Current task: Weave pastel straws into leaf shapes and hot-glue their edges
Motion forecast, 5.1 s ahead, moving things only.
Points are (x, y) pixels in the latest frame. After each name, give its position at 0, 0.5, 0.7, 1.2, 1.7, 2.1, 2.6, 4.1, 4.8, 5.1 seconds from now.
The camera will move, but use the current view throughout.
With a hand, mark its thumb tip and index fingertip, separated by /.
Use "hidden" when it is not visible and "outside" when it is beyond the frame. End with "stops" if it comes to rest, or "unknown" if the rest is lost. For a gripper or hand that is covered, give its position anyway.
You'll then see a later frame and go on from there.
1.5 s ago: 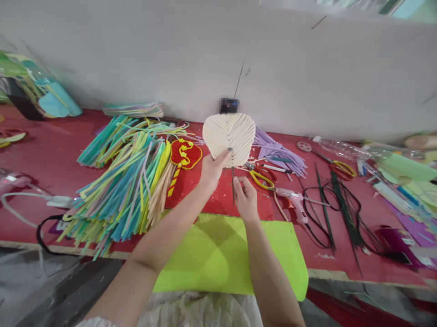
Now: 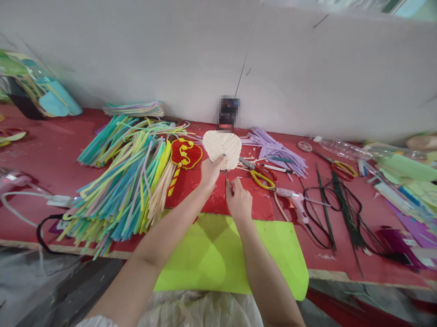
cream woven leaf with wire stem: (223, 149) (218, 153) (218, 153) (218, 153) (220, 154) (221, 153) (218, 154) (219, 153) (237, 162) (232, 165)
left hand: (226, 156)/(225, 156) (220, 159)/(218, 158) (220, 160)/(219, 159) (222, 160)/(219, 157) (223, 162)/(220, 160) (223, 162)/(220, 161) (221, 161)/(219, 159) (222, 160)/(220, 159) (229, 162)/(229, 169) (225, 178)/(217, 172)
right hand: (228, 183)/(229, 190) (222, 183)/(223, 189) (222, 183)/(224, 189) (224, 180)/(227, 190) (224, 180)/(228, 189) (223, 180)/(228, 189) (225, 180)/(229, 188) (224, 179)/(227, 188) (234, 168)/(234, 173) (228, 174)/(226, 174)

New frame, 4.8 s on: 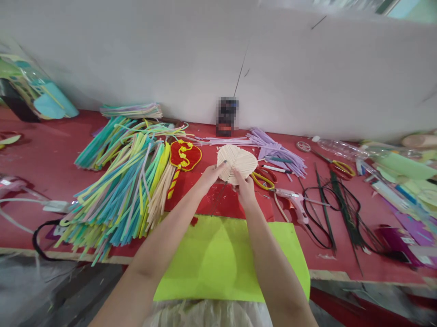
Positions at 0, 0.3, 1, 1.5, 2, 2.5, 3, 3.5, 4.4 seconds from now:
left hand: (229, 163)/(229, 171) (225, 180)/(216, 173) (222, 190)/(221, 195) stops
right hand: (234, 169)/(234, 174) (228, 176)/(226, 175) (236, 173)/(234, 172) (234, 173)/(233, 171) (235, 173)/(232, 172) (233, 175)/(232, 173) (231, 175)/(230, 174) (231, 176)/(230, 175) (235, 173)/(234, 173)

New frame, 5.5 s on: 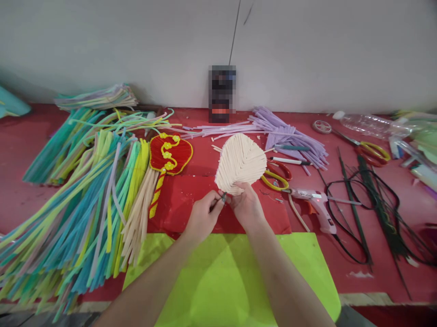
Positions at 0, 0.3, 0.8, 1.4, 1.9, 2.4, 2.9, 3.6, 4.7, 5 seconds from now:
cream woven leaf with wire stem: (240, 163) (240, 163) (241, 163) (240, 164) (234, 161) (231, 162) (262, 156) (276, 146) (239, 171) (238, 170)
left hand: (223, 202)/(220, 208) (223, 200)/(221, 207) (223, 201)/(221, 207) (223, 201)/(222, 207) (222, 199)/(220, 206) (220, 196)/(219, 203) (206, 184)/(212, 192) (223, 202)/(225, 203) (219, 205)/(213, 191) (217, 204)/(213, 192)
right hand: (235, 183)/(232, 180) (235, 183)/(230, 179) (236, 183)/(230, 180) (235, 183)/(229, 179) (232, 181)/(229, 178) (228, 183)/(226, 182) (252, 174)/(252, 172) (262, 176)/(259, 169) (226, 202)/(229, 200) (227, 201)/(229, 199)

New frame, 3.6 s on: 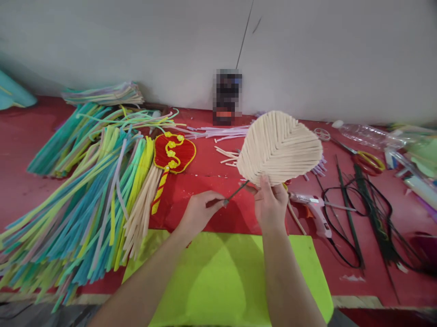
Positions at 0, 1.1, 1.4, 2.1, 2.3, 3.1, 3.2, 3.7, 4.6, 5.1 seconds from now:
cream woven leaf with wire stem: (278, 150) (242, 172) (241, 170) (243, 169) (245, 169) (239, 167) (238, 164) (258, 159) (266, 168) (265, 169)
left hand: (224, 202)/(226, 203) (222, 203)/(216, 191) (221, 203)/(216, 191) (222, 203)/(219, 189) (222, 201)/(219, 189) (220, 201)/(216, 188) (220, 201)/(216, 186) (228, 205)/(225, 204) (232, 205)/(224, 208) (229, 206)/(222, 212)
right hand: (263, 178)/(261, 171) (229, 201)/(231, 199) (229, 200)/(231, 198) (229, 201)/(229, 197) (229, 201)/(230, 199) (236, 200)/(231, 193) (239, 199)/(233, 192) (250, 189)/(243, 180) (255, 187)/(250, 175) (254, 187)/(251, 175)

